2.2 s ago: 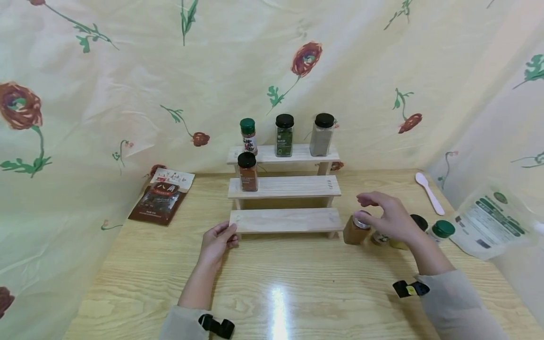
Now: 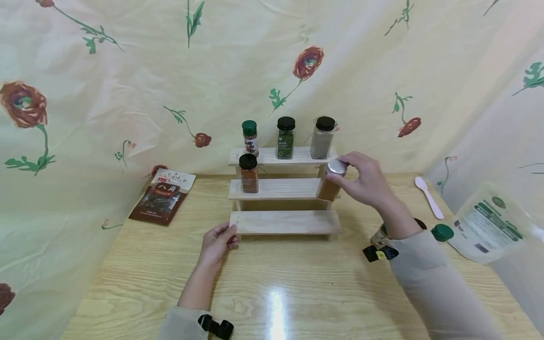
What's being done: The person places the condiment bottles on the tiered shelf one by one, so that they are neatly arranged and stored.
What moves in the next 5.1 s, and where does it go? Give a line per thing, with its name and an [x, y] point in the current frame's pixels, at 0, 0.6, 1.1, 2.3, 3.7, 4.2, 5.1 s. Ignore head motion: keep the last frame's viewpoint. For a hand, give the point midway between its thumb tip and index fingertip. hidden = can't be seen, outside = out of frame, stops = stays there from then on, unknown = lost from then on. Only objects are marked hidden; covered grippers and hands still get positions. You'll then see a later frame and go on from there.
silver-capped jar of brown spice: [332, 181] [300, 176] [285, 174] stops
small green-capped spice bottle: [379, 237] [379, 237] [379, 237] [379, 237] [386, 234] [385, 232] [368, 196]
right hand: [341, 170] [307, 164] [291, 162] [336, 188] [392, 225] [393, 226] [378, 190]

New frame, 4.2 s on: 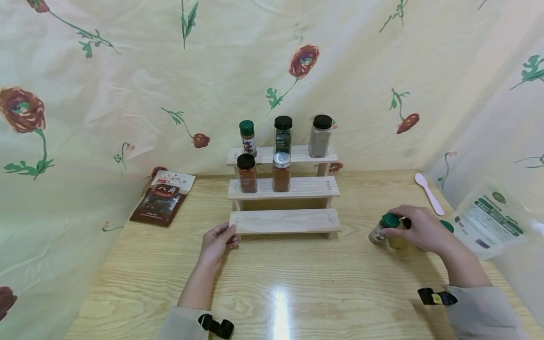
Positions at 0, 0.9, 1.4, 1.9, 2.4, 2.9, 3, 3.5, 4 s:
small green-capped spice bottle: [383, 230] [366, 194] [355, 180] [337, 177] [322, 174] stops
right hand: [393, 224] [377, 187] [365, 173] [346, 167] [330, 166] [340, 176] [344, 179] [364, 191] [385, 201]

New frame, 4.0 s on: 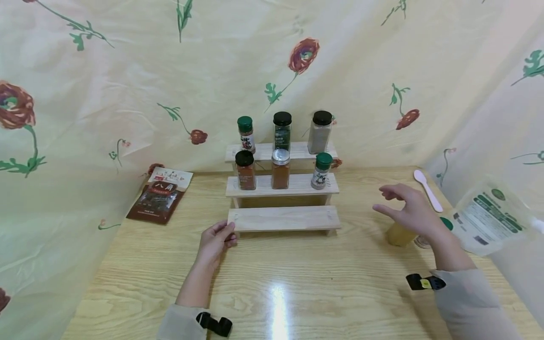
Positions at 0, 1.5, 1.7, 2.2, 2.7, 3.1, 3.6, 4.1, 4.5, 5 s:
black-capped jar of yellow spice: [401, 233] [405, 230] [402, 230] [390, 216] [372, 210] [351, 209] [334, 207] [315, 205] [298, 203] [279, 206]
right hand: [385, 199] [417, 224] [414, 223] [403, 208] [384, 204] [364, 202] [345, 200] [323, 198] [305, 196] [284, 198]

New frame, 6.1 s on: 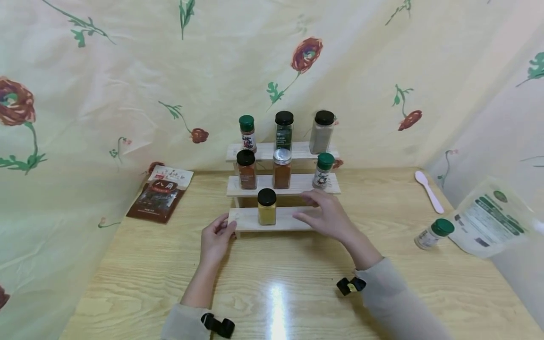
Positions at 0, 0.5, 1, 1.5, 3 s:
green-capped bottle of pale seasoning: [434, 234] [434, 234] [434, 234] [434, 234] [396, 224]
right hand: [305, 207] [343, 203] [386, 205] [437, 213] [404, 215]

